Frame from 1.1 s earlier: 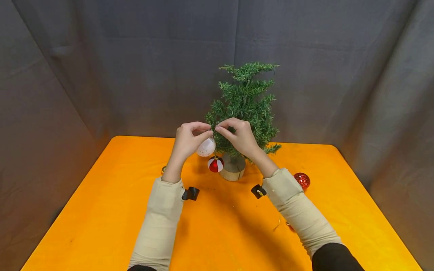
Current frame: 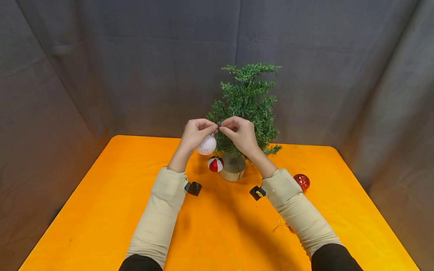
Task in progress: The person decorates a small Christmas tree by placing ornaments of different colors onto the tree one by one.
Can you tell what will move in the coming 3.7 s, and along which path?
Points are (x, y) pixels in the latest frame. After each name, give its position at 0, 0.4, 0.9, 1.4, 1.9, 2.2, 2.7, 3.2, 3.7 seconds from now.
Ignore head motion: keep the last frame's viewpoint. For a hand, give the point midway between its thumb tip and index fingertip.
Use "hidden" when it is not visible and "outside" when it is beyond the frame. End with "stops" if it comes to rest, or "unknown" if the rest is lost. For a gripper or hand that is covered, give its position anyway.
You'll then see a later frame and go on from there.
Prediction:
left hand: (218, 128) (218, 124) (218, 121) (219, 122) (219, 126) (220, 126) (217, 122) (212, 123) (208, 127)

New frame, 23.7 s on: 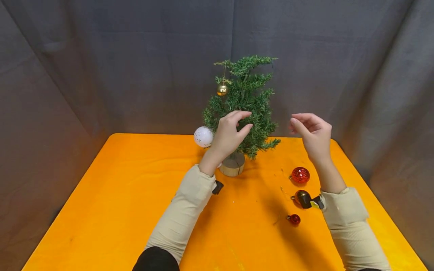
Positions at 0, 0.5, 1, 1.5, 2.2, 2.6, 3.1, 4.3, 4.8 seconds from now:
right hand: (289, 120) (294, 133) (294, 142) (295, 147) (298, 163) (302, 174) (303, 181) (294, 208) (294, 214)

